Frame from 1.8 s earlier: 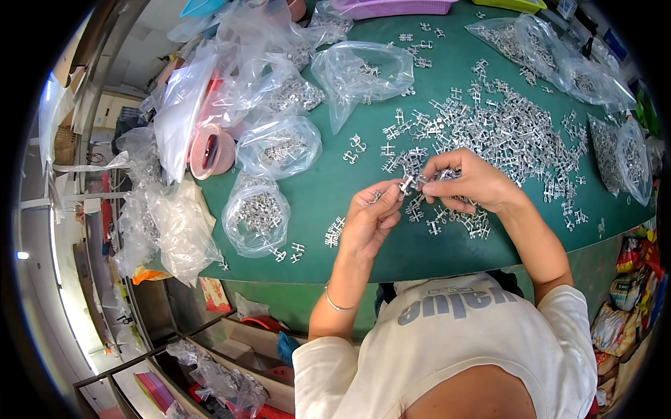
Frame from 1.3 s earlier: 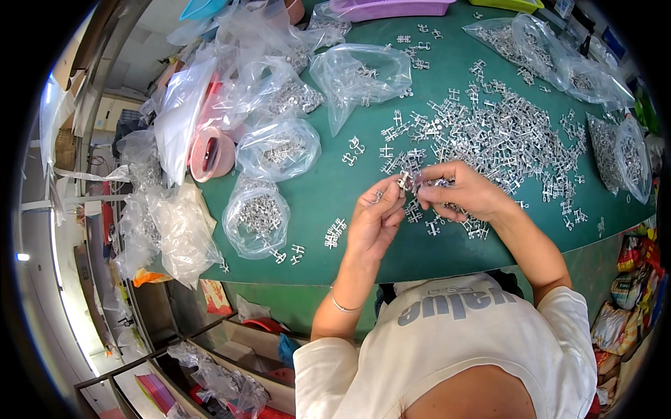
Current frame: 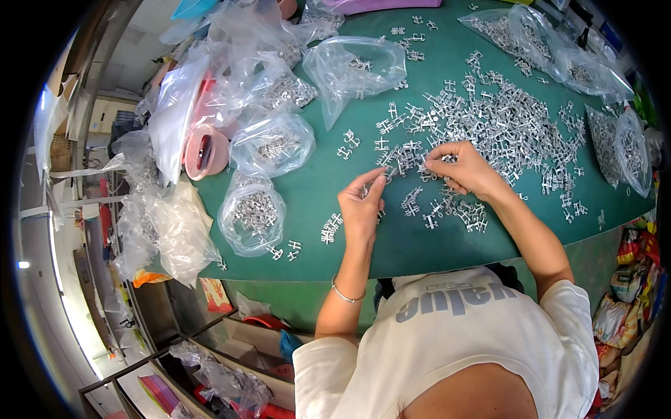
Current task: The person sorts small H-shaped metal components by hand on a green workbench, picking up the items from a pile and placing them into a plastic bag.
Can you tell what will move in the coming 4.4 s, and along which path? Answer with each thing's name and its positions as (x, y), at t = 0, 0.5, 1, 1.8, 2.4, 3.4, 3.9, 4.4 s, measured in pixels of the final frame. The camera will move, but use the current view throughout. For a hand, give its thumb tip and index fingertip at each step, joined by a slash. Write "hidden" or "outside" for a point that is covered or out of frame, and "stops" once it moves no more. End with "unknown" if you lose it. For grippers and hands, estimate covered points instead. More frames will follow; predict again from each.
handful of H-shaped metal components: (449, 160) (453, 174) (430, 145) (540, 108) (538, 44) hidden hidden hidden
small bunch of H-shaped metal components: (384, 174) (397, 175) hidden hidden (367, 185) (359, 190) (355, 193) (347, 188)
left hand: (384, 179)/(386, 171) (396, 177)/(399, 169) (350, 160)/(332, 154) (355, 169)/(356, 155) (364, 182)/(362, 165) (370, 182)/(369, 169) (354, 195)/(347, 179) (345, 196)/(338, 179)
right hand: (427, 166)/(428, 169) (436, 153)/(432, 161) (418, 124)/(403, 127) (535, 87)/(527, 86) (540, 35)/(538, 32) (541, 62)/(539, 55) (501, 84)/(494, 74) (363, 156)/(360, 144)

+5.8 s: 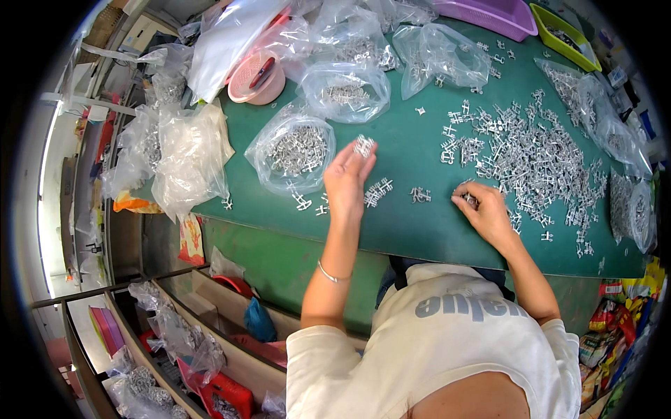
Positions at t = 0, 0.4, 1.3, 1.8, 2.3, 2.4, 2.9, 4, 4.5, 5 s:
small cluster of metal components: (470, 199) (517, 191) hidden hidden hidden hidden hidden hidden hidden hidden
H-shaped metal component: hidden hidden hidden (450, 197) (452, 212) (455, 217) (448, 219) (382, 167) (372, 162) (372, 162)
row of H-shaped metal components: (377, 192) (377, 192) (377, 192) (377, 192) (377, 192) (377, 192) (377, 192) (377, 192) (364, 196) (372, 196)
left hand: (357, 149)/(355, 138) (372, 140)/(358, 119) (429, 198)/(427, 180) (440, 200)/(438, 196) (441, 217)/(441, 212) (444, 220)/(444, 211) (442, 229)/(445, 214) (380, 214)/(366, 196) (366, 206)/(359, 201) (357, 212)/(356, 197)
right hand: (456, 199)/(460, 195) (511, 168)/(498, 186) (474, 219)/(481, 206) (476, 198)/(474, 180) (479, 215)/(481, 212) (475, 216)/(476, 214) (463, 228)/(460, 222) (381, 163)/(384, 161) (393, 190)/(395, 178) (404, 185)/(408, 173)

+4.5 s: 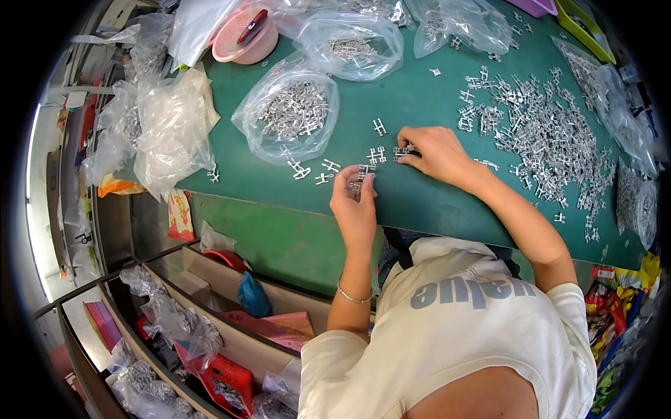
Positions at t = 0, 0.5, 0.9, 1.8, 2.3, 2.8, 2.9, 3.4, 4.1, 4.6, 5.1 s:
H-shaped metal component: (356, 186) (355, 187) (377, 185) (276, 137) hidden hidden hidden hidden hidden hidden hidden
left hand: (370, 176)/(363, 170) (360, 182)/(359, 165) (376, 191)/(369, 170) (290, 144)/(273, 136) (488, 177)/(497, 157) (487, 167)/(489, 151) (491, 176)/(492, 160) (489, 182)/(495, 167) (506, 184)/(508, 172) (497, 183)/(503, 168) (531, 202)/(542, 213)
right hand: (400, 158)/(403, 144) (414, 153)/(418, 139) (445, 164)/(445, 147) (464, 175)/(448, 180) (529, 186)/(530, 177) (532, 205)/(535, 197) (524, 201)/(530, 192) (552, 197)/(542, 201) (569, 212)/(559, 193) (554, 207)/(555, 189) (537, 236)/(537, 219)

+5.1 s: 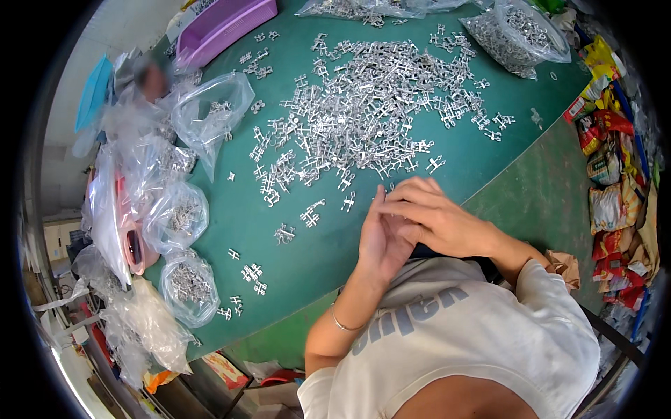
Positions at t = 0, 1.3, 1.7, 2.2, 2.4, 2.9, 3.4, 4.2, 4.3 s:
tangled cluster of metal components: hidden (338, 191) (356, 191) (344, 195) (351, 188) (357, 190) (358, 201) stops
left hand: (384, 190)/(410, 182) (322, 196)/(321, 193) (340, 198)/(339, 193) (328, 196)/(329, 194) (337, 194)/(336, 190) (355, 201)/(351, 197) (354, 217)/(353, 215) (345, 188)/(335, 170) (344, 186)/(334, 168)
right hand: (408, 220)/(393, 206) (391, 158)/(385, 144) (363, 178)/(355, 175) (388, 146)/(374, 140) (363, 195)/(362, 199) (369, 195)/(366, 185) (370, 194)/(359, 201) (422, 128)/(431, 135) (420, 127)/(428, 129)

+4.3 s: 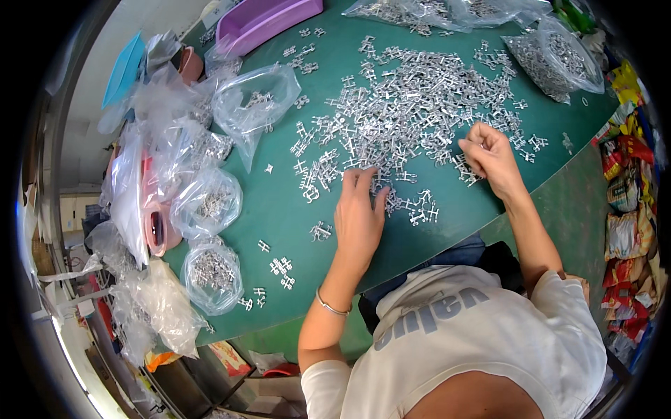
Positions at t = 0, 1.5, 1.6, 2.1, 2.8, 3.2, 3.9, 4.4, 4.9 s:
bunch of interlocked metal components: hidden hidden hidden hidden hidden (529, 111) (502, 101) (485, 83) (509, 90)
left hand: (384, 191)/(376, 172) (385, 176)/(389, 162) (385, 180)/(387, 162) (452, 173)/(446, 149) (482, 152)/(479, 129) (474, 151)/(469, 130) (452, 94)/(447, 85) (459, 132)/(466, 122) (453, 103)/(451, 85)
right hand: (463, 141)/(469, 144) (496, 122)/(493, 115) (500, 117)/(499, 113) (492, 157)/(491, 138) (501, 108)/(496, 96) (516, 110)/(512, 113) (499, 103)/(498, 97) (483, 86)/(485, 80) (501, 88)/(500, 97)

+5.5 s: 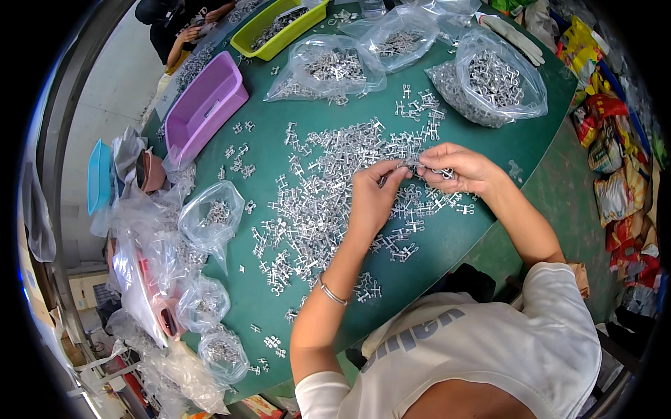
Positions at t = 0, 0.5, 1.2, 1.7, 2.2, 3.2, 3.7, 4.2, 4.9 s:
bunch of interlocked metal components: (415, 166) (420, 175) (418, 184) (415, 186) (419, 194) (405, 231) (387, 257) (374, 278) (400, 271)
left hand: (403, 171)/(404, 166) (403, 184)/(404, 179) (400, 193)/(398, 187) (400, 199)/(398, 194) (403, 206)/(401, 202) (383, 246)/(385, 238) (371, 271)/(376, 255) (357, 277)/(366, 284) (388, 268)/(392, 265)
right hand: (423, 159)/(422, 174) (430, 166)/(428, 179) (430, 177)/(419, 187) (426, 186)/(426, 172) (429, 194)/(431, 187) (413, 232)/(390, 216) (389, 250)/(382, 242) (387, 282)/(387, 271) (413, 268)/(413, 263)

